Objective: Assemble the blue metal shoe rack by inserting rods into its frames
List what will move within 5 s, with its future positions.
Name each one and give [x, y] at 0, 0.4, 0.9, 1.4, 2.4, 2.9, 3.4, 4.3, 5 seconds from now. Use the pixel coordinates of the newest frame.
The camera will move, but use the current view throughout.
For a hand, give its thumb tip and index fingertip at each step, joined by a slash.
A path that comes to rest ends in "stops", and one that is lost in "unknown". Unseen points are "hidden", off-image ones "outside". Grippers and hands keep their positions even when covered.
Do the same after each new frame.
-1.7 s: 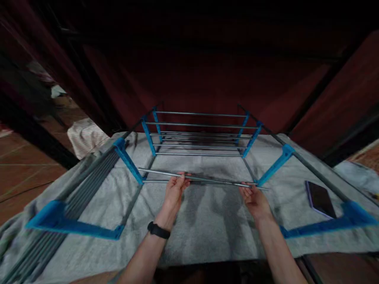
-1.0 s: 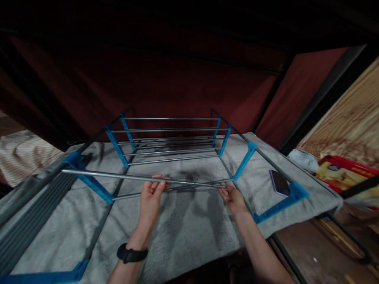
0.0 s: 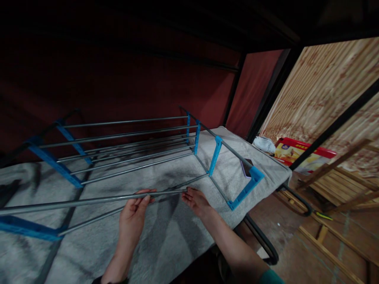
gray metal rod: [145, 196] [154, 197] [154, 194] [151, 193] [132, 194] [141, 187] [151, 193] [164, 197] [165, 196]
left hand: [150, 197]/[148, 192] [156, 199]/[154, 195] [150, 197]/[149, 193] [138, 196]/[139, 191] [138, 197]/[135, 183] [141, 199]/[140, 190] [139, 210]/[137, 208] [138, 215]/[137, 212] [142, 216]/[142, 212]
right hand: [187, 189]/[189, 190] [191, 184]/[193, 186] [201, 176]/[202, 179] [205, 178]/[208, 178] [172, 201]/[171, 204] [177, 188]/[177, 188] [180, 184]/[180, 183] [203, 172]/[204, 174] [203, 169]/[203, 172]

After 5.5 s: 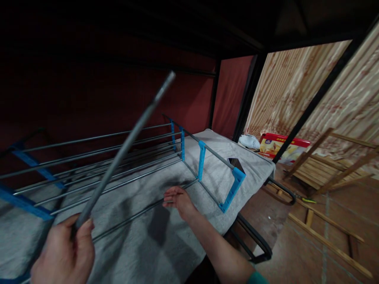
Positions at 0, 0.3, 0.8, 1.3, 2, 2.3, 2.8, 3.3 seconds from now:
gray metal rod: [148, 209] [145, 207] [140, 203] [157, 209] [149, 213] [147, 213] [154, 210] [150, 211]
right hand: [168, 196]/[169, 193] [169, 198]/[168, 195] [187, 186]/[189, 187] [198, 181]/[200, 180] [190, 180]/[191, 180] [195, 180]/[196, 180] [197, 178]/[194, 181] [192, 178]/[189, 183]

